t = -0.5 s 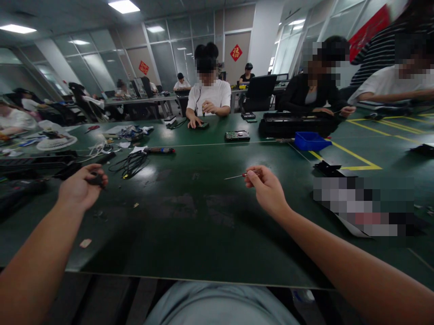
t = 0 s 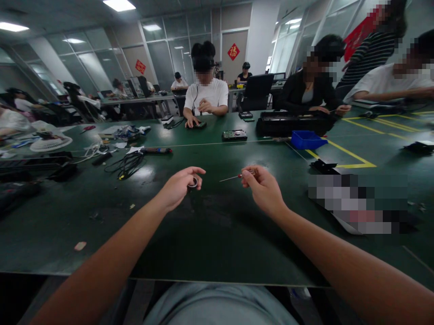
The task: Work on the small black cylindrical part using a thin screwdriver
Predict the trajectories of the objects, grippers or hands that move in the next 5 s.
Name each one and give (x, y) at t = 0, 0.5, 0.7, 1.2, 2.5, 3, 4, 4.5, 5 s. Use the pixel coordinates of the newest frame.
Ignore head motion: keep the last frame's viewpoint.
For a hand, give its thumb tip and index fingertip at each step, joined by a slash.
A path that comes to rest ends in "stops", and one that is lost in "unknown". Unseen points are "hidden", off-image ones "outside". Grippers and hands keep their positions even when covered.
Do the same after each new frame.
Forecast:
thin screwdriver: (239, 176) (241, 180) (240, 182) (236, 180) (238, 184) (237, 185) (241, 178) (240, 180) (241, 182)
black cylindrical part with silver rim: (192, 181) (215, 192) (215, 192) (214, 187) stops
left hand: (195, 184)/(205, 175) (217, 201)/(226, 186) (213, 199)/(224, 191) (218, 194)/(221, 183) stops
right hand: (243, 171)/(241, 173) (243, 171)/(242, 176) (243, 172)/(242, 177) (240, 176)/(237, 175) (240, 176)/(236, 183) (238, 178)/(236, 181) (249, 166)/(246, 173) (242, 174)/(241, 178) (240, 176)/(240, 179)

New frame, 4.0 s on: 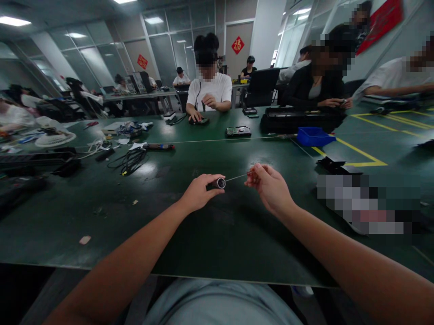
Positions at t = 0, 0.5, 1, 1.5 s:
small dark insert: hidden (223, 184) (228, 186) (233, 197)
left hand: (223, 191)/(225, 178) (223, 192)/(226, 178) (223, 193)/(226, 181) (220, 183)/(220, 172)
right hand: (255, 163)/(251, 171) (247, 171)/(246, 175) stops

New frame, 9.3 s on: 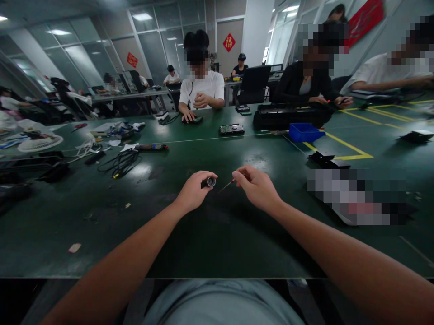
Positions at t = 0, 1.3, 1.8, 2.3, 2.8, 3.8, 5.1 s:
small dark insert: hidden hidden hidden hidden hidden (217, 184) (228, 191)
left hand: (211, 187)/(217, 178) (215, 187)/(219, 174) (214, 187)/(217, 174) (215, 188)/(218, 175) (215, 188)/(219, 176) (218, 190)/(222, 178) (214, 177)/(213, 169)
right hand: (234, 173)/(234, 178) (232, 175)/(242, 183) (233, 178)/(233, 177) (236, 176)/(232, 174) (234, 177)/(234, 174) (243, 165)/(241, 170) (239, 170)/(238, 172)

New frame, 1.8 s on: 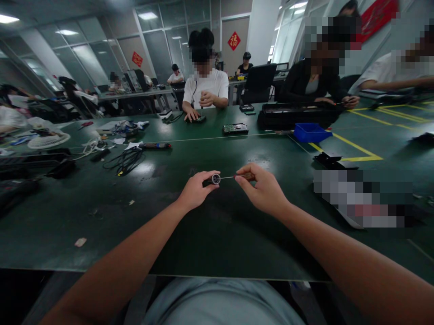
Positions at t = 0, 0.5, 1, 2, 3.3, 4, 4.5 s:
thin screwdriver: (237, 177) (237, 177) (238, 178) (242, 173) (243, 174) (246, 170) (246, 171)
small dark insert: hidden hidden hidden (221, 183) (232, 190) stops
left hand: (217, 186)/(220, 173) (218, 187)/(221, 174) (218, 187)/(222, 175) (221, 190)/(225, 177) (217, 176)/(216, 168) (237, 193)/(232, 188) (237, 195)/(232, 189)
right hand: (237, 177)/(237, 177) (239, 175)/(235, 174) (238, 176)/(237, 173) (247, 165)/(245, 169) (243, 169)/(242, 171) (250, 165)/(247, 167) (249, 165)/(247, 168)

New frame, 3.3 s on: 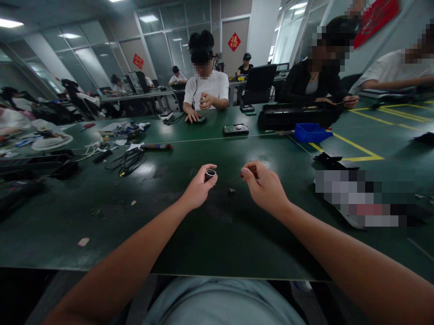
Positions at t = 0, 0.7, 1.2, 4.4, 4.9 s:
left hand: (217, 176)/(217, 169) (238, 193)/(232, 188) (237, 195)/(233, 189) unknown

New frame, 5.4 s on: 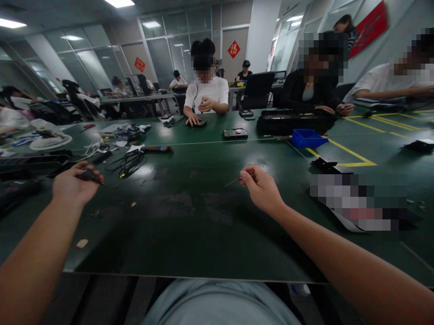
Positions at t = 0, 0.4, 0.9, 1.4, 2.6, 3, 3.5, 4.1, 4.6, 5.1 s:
black cylindrical part with silver rim: (86, 175) (165, 174) (214, 185) (218, 190) (216, 186) (216, 186) (216, 187) (215, 187) (213, 183) (217, 189)
left hand: (88, 169)/(83, 165) (167, 171)/(171, 163) (216, 185)/(222, 177) (219, 196)/(226, 188) (219, 192)/(223, 180) (219, 192)/(223, 181) (219, 193)/(223, 181) (218, 193)/(222, 181) (217, 189)/(221, 176) (221, 194)/(226, 184)
right hand: (242, 172)/(240, 175) (241, 172)/(240, 176) (239, 175)/(239, 180) (243, 174)/(241, 179) (237, 176)/(245, 185) (239, 182)/(235, 181) (239, 180)/(235, 177) (240, 177)/(235, 179) (241, 173)/(236, 175) (247, 165)/(245, 174)

